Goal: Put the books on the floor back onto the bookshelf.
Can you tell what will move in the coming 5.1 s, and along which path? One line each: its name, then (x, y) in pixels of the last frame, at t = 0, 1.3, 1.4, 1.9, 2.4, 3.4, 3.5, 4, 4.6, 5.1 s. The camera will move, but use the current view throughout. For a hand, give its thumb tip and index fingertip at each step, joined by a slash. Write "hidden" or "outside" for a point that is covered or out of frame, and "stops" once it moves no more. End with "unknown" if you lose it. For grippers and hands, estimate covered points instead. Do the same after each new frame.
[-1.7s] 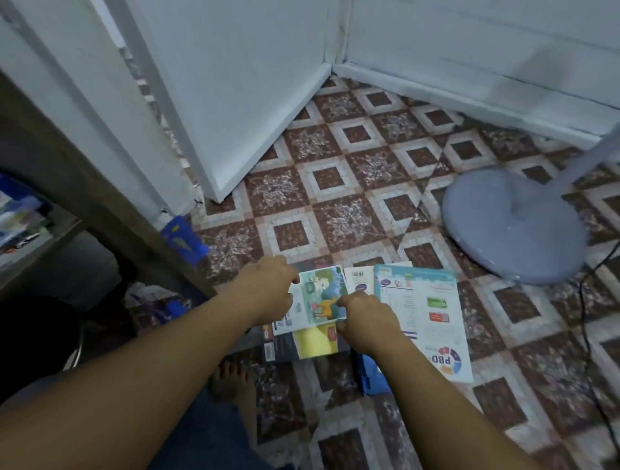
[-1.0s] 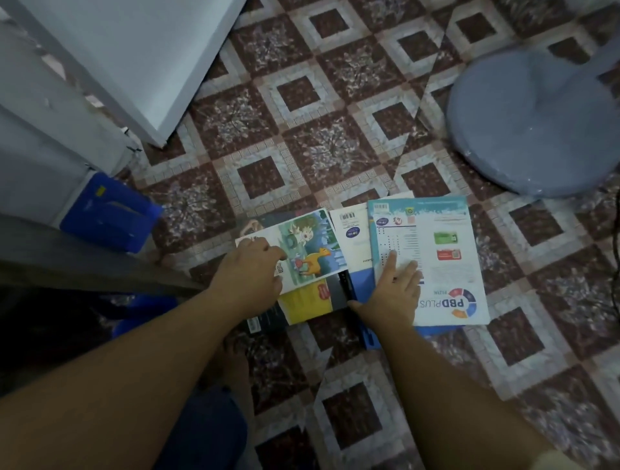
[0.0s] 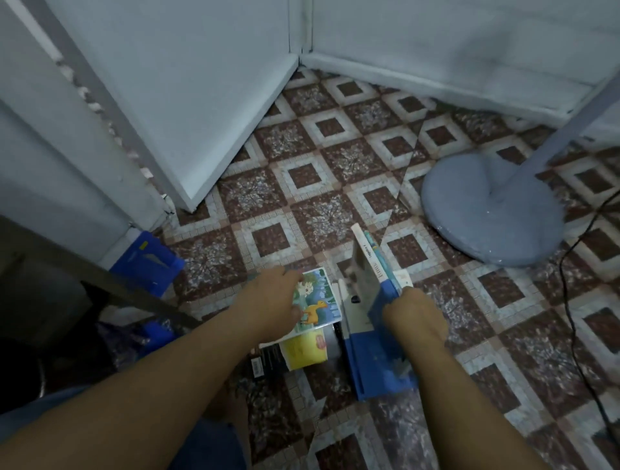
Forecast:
white and teal PBD Plus workbook bunched with a blue and white book: (389, 296) hidden hidden outside outside outside outside outside outside outside

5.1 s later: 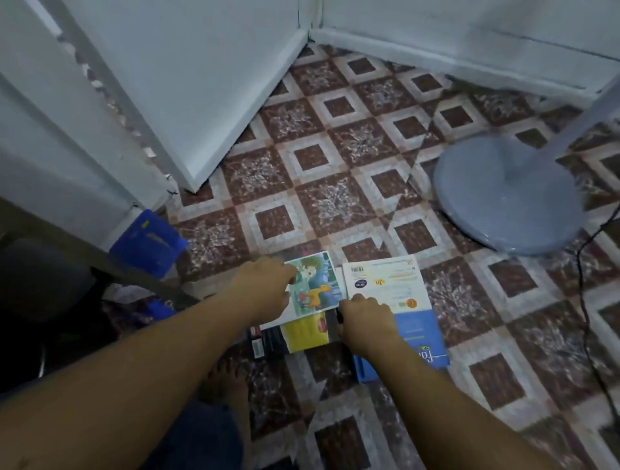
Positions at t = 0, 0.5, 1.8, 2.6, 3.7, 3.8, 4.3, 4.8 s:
blue and white Fokus Fizik book: (397, 312) (393, 311) (373, 265) hidden outside outside outside outside
blue and white Fokus Kimia book: hidden hidden (345, 289) hidden outside outside outside outside
left hand: (294, 287)/(296, 274) (289, 297)/(293, 279) (287, 269)/(296, 202) unknown
right hand: (342, 321)/(345, 308) (349, 323)/(365, 292) (375, 275)/(363, 254) unknown

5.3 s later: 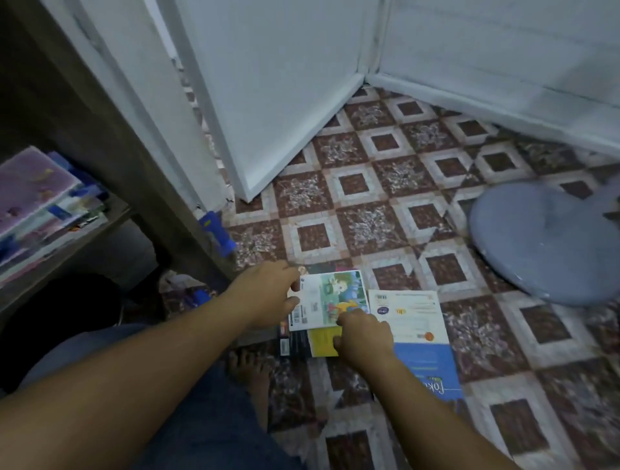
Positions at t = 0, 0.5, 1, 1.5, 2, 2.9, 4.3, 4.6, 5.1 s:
blue and white Fokus Biologi book: (415, 342) (412, 328) (410, 328) (421, 299) (338, 240) hidden outside outside outside
black Hot Tips Sejarah book: hidden hidden hidden (407, 295) (325, 256) hidden outside outside outside
left hand: (301, 293)/(298, 286) (338, 305)/(337, 297) (331, 300)/(330, 293) (342, 277)/(342, 262) (295, 237)/(323, 184) unknown
right hand: (339, 333)/(340, 317) (376, 357)/(381, 348) (377, 351)/(400, 330) (418, 329)/(417, 324) (364, 257)/(355, 252) outside outside outside outside

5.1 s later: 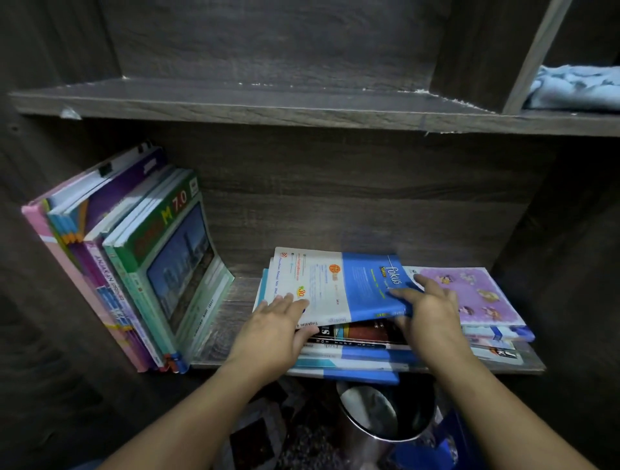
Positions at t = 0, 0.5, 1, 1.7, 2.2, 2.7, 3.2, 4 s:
blue and white Fokus Biologi book: (341, 287) (290, 262) (216, 260) (180, 240) (194, 264) stops
black Hot Tips Sejarah book: (354, 333) (354, 333) (354, 333) (354, 333) (340, 304) (323, 290) (331, 292) (307, 292)
left hand: (315, 320)/(307, 289) (287, 292)/(285, 272) (201, 243)/(186, 208) (247, 282)/(226, 235) (325, 338)/(318, 301) (318, 317)/(319, 288) (281, 328)/(270, 288) (270, 285)/(262, 281)
right hand: (390, 317)/(388, 286) (344, 295)/(352, 261) (306, 349)/(294, 323) (325, 343)/(314, 315) (379, 347)/(374, 302) (389, 298)/(377, 281) (415, 319)/(402, 311) (353, 329)/(346, 302)

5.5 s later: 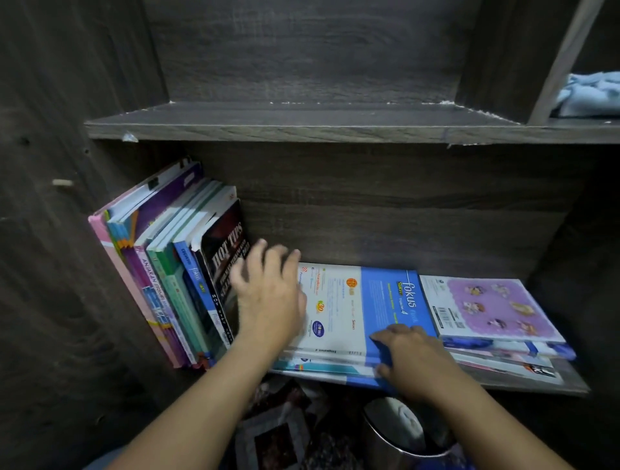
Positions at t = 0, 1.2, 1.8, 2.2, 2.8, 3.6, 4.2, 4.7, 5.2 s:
blue and white Fokus Fizik book: (360, 312) (359, 304) (285, 259) (267, 275) (255, 271) (245, 242) (237, 277) stops
blue and white Fokus Kimia book: hidden (363, 325) (363, 325) (363, 325) (363, 325) (363, 325) (365, 323) (362, 311) (342, 289)
black Hot Tips Sejarah book: (225, 271) (223, 321) stops
left hand: (292, 292)/(289, 255) (330, 323)/(324, 315) (273, 250)/(260, 197) (251, 239)/(239, 205) (223, 238)/(218, 216) (269, 270)/(262, 244) (358, 366)/(345, 319) (352, 351)/(334, 342) (340, 315)/(338, 298)
right hand: (376, 359)/(368, 327) (429, 309)/(414, 290) (363, 345)/(354, 320) (356, 362)/(349, 334) (355, 366)/(347, 337) (360, 354)/(357, 325) (383, 366)/(384, 324) (420, 346)/(405, 320) (377, 302)/(375, 271)

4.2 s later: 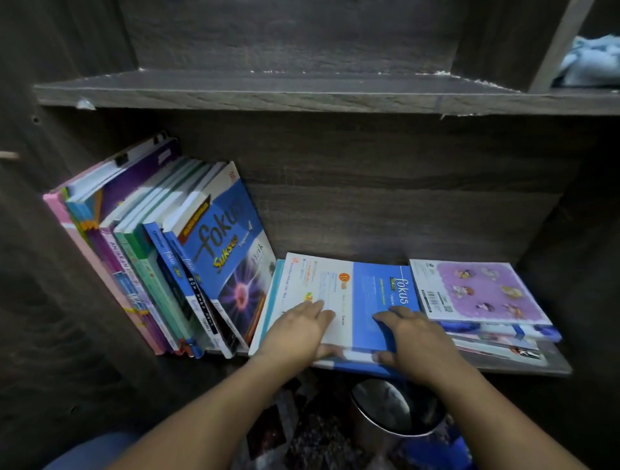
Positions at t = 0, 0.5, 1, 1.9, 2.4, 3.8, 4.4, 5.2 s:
blue and white Fokus Kimia book: (351, 308) (349, 295) (327, 273) (233, 256) (228, 250) (237, 263) (237, 263) hidden
black Hot Tips Sejarah book: (203, 305) (203, 305) (203, 305) hidden hidden (211, 329) (209, 350) (254, 285)
left hand: (345, 350)/(333, 303) (339, 336)/(321, 327) (326, 300)/(324, 282) (213, 237)/(186, 197) (222, 228)/(162, 183) (190, 258)/(164, 247) (177, 283)/(154, 242) (213, 215)/(209, 152)
right hand: (370, 351)/(372, 308) (408, 329)/(394, 304) (364, 286)/(362, 254) (350, 357)/(345, 327) (337, 360)/(334, 322) (345, 365)/(341, 330) (341, 375)/(338, 335) (370, 379)/(365, 342)

